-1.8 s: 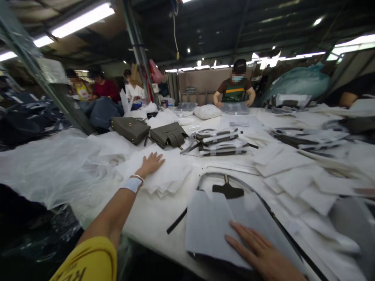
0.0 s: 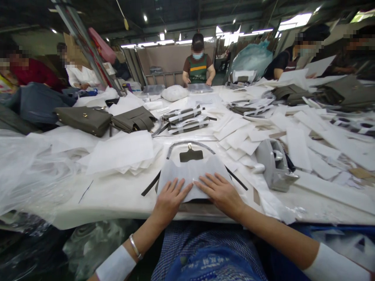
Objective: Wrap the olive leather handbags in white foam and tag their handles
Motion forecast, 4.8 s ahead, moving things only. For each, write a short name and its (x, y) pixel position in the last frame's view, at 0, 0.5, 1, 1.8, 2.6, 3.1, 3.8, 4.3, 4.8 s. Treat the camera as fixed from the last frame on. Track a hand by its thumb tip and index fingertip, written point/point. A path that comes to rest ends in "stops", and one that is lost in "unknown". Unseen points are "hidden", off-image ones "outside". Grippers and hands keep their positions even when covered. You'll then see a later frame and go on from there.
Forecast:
left hand: (177, 195)/(191, 184) (174, 192)/(189, 181) (185, 203)/(192, 185) (190, 197)/(193, 179) (185, 188)/(190, 176) (187, 189)/(190, 176) (185, 190)/(192, 178) (182, 196)/(188, 178) (180, 193)/(191, 179)
right hand: (208, 193)/(195, 182) (208, 191)/(194, 178) (206, 202)/(197, 185) (216, 190)/(200, 178) (207, 195)/(201, 179) (200, 186)/(194, 176) (200, 187)/(194, 181) (202, 190)/(192, 175) (199, 189)/(190, 176)

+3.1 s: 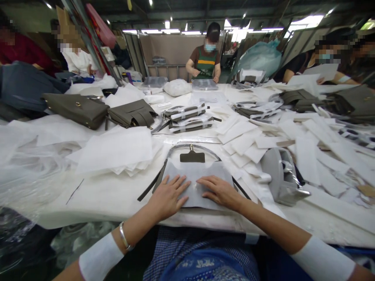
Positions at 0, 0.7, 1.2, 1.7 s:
left hand: (188, 198)/(192, 183) (186, 198)/(194, 186) (182, 205)/(190, 185) (180, 200)/(192, 187)

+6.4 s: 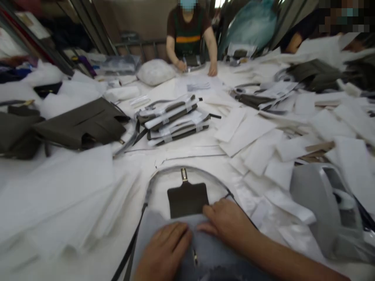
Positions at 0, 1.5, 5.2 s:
olive leather handbag: (193, 242) (196, 252) (195, 259)
thin white foam wrapping sheet: (195, 250) (201, 274) (185, 266)
right hand: (199, 229)/(210, 219) (189, 198)/(185, 184) outside/(203, 257)

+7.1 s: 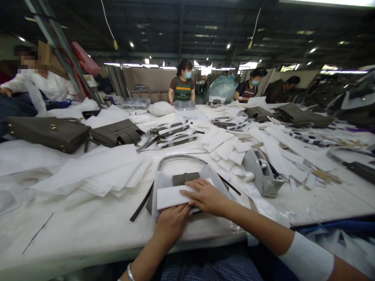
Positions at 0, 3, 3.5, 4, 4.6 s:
flat white foam strip: (185, 194) hidden (202, 192) (198, 191) (193, 190)
right hand: (188, 205)/(180, 192) (280, 182)/(275, 174) (249, 222)/(237, 211) (198, 213)/(192, 208) (223, 210)/(213, 205)

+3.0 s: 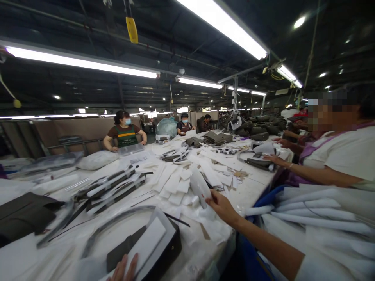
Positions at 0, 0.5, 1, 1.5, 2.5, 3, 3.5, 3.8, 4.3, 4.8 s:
olive leather handbag: hidden (134, 267) (130, 264) (126, 266) (123, 272) (133, 257) (132, 262) (123, 272) (118, 276) (113, 268)
thin white foam wrapping sheet: hidden (115, 278) (113, 275) (114, 274) (120, 277) (122, 261) (122, 267) (110, 279) outside (95, 280)
flat white foam strip: hidden (135, 253) (132, 255) (131, 257) (130, 266) (131, 262) (129, 267) (120, 274) (117, 269) (109, 265)
white foam tube: hidden outside hidden hidden hidden hidden hidden hidden (165, 232) (157, 230)
right hand: (206, 196)/(203, 190) (190, 257)/(177, 251) outside (170, 261)/(158, 262) (167, 250)/(150, 251) (165, 257)/(156, 254) (177, 254)/(180, 246) (170, 259)/(172, 247) (153, 272)/(151, 251) (188, 224)/(174, 222)

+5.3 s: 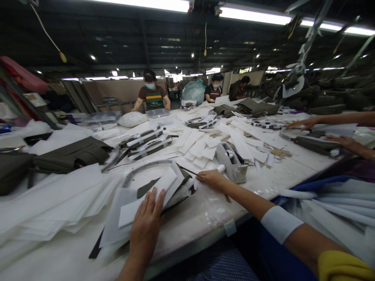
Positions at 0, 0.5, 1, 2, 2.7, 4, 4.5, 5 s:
olive leather handbag: (150, 201) (151, 203) (146, 202) (142, 201) (140, 201) (159, 210) stops
thin white foam wrapping sheet: (138, 205) (138, 206) (133, 206) (129, 203) (127, 206) (157, 214) stops
flat white foam strip: (149, 197) (146, 199) (142, 198) (136, 197) (135, 196) (161, 211) (161, 209) (159, 207)
white foam tube: (187, 186) (184, 182) (180, 180) (176, 175) (174, 175) hidden hidden hidden
small translucent white strip: hidden hidden hidden hidden hidden hidden (171, 170) (172, 159)
left hand: (157, 211)/(163, 191) (156, 210)/(159, 190) (156, 207)/(156, 187) (150, 205)/(148, 186) (148, 206)/(147, 185) (168, 224)/(178, 206) (169, 222)/(177, 206) (165, 219)/(175, 203)
right hand: (201, 179)/(195, 179) (201, 177)/(200, 176) (206, 193)/(201, 179) (180, 201)/(182, 184) (187, 209)/(183, 189) (167, 179)/(169, 177) (167, 180)/(171, 177) (169, 166)/(169, 166)

